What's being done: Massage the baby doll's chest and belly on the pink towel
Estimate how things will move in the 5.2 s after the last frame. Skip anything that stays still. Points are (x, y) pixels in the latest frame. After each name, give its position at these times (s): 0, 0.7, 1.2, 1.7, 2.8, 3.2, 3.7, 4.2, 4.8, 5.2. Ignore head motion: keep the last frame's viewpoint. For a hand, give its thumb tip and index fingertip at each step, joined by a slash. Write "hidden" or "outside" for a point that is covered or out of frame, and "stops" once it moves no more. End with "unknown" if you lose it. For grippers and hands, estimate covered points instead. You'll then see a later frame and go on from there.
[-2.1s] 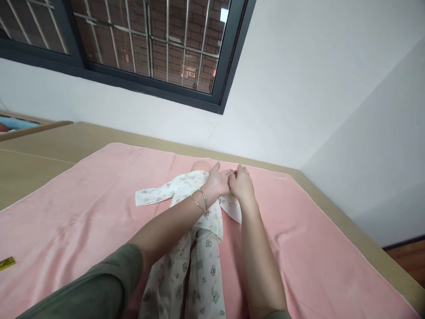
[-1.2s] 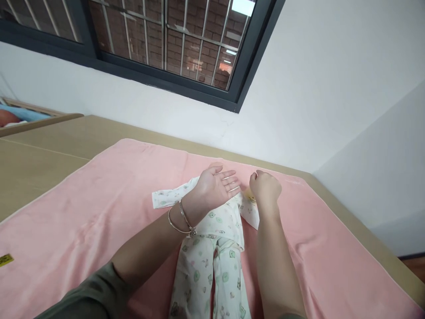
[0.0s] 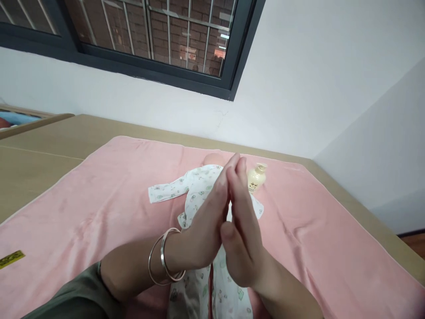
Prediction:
baby doll in white patterned pajamas: (199, 208) (199, 208) (199, 208) (199, 208) (209, 219) stops
left hand: (220, 172)/(231, 159) (223, 204)/(216, 176) unknown
right hand: (219, 221)/(237, 167) (192, 297)/(222, 198) unknown

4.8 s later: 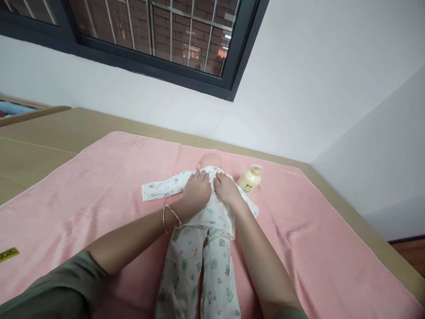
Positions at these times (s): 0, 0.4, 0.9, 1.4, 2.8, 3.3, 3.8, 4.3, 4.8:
left hand: (208, 184)/(210, 175) (208, 177)/(207, 175) (207, 178)/(206, 173) (206, 177)/(206, 175) (208, 181)/(206, 177) (206, 181)/(204, 176) (204, 175)/(202, 174) (207, 179)/(206, 172) (207, 179)/(207, 172)
right hand: (217, 177)/(213, 179) (213, 181)/(211, 182) (213, 176)/(216, 171) (211, 184)/(211, 180) (212, 176)/(215, 170) (212, 180)/(212, 177) (210, 182)/(210, 176) (213, 175)/(216, 172) (212, 177)/(217, 170)

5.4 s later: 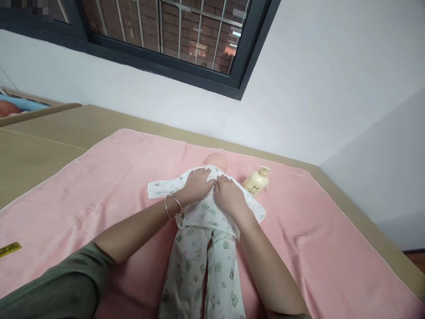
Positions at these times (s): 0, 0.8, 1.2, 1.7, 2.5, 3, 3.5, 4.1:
left hand: (211, 179)/(211, 176) (209, 186)/(209, 187) (210, 177)/(209, 177) (208, 177)/(211, 172) (207, 178)/(209, 172) (208, 178)/(210, 172) (235, 153)/(246, 154) (238, 163)/(247, 170)
right hand: (217, 182)/(217, 177) (217, 178)/(218, 175) (214, 183)/(217, 174) (222, 177)/(222, 169) (214, 179)/(214, 169) (214, 180)/(216, 171) (258, 169)/(257, 155) (256, 173)/(260, 166)

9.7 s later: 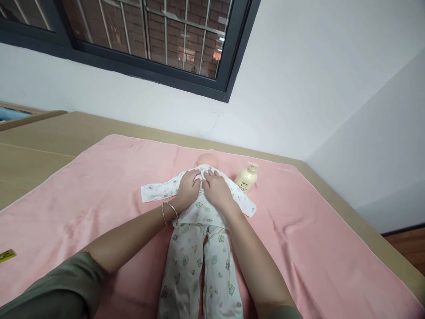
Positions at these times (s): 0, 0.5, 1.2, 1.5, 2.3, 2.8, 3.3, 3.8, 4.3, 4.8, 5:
left hand: (198, 178)/(203, 173) (200, 178)/(204, 173) (206, 185)/(206, 175) (205, 181)/(207, 175) (201, 175)/(202, 177) (203, 177)/(201, 174) (203, 176)/(201, 172) (205, 181)/(203, 182) (204, 182)/(205, 174) (205, 178)/(203, 172) (202, 178)/(201, 170)
right hand: (204, 179)/(204, 172) (210, 175)/(212, 169) (211, 175)/(209, 177) (210, 178)/(210, 178) (208, 181)/(206, 177) (209, 176)/(214, 170) (210, 180)/(211, 184) (210, 178)/(214, 170) (214, 176)/(212, 179) (210, 180)/(210, 181) (213, 175)/(212, 175)

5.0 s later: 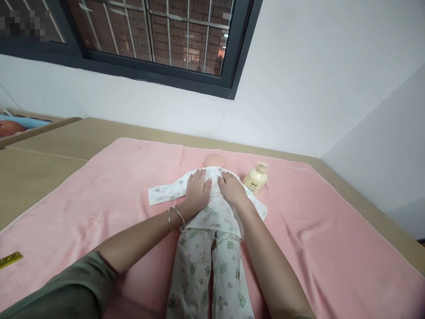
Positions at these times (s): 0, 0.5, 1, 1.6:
baby doll in white patterned pajamas: (212, 222) (211, 223) (211, 224) (220, 230)
left hand: (209, 180)/(208, 171) (206, 178)/(207, 169) (206, 178)/(207, 171) (220, 181)/(222, 169)
right hand: (220, 176)/(219, 176) (212, 179)/(213, 169) (214, 176)/(214, 167) (216, 175)/(214, 163)

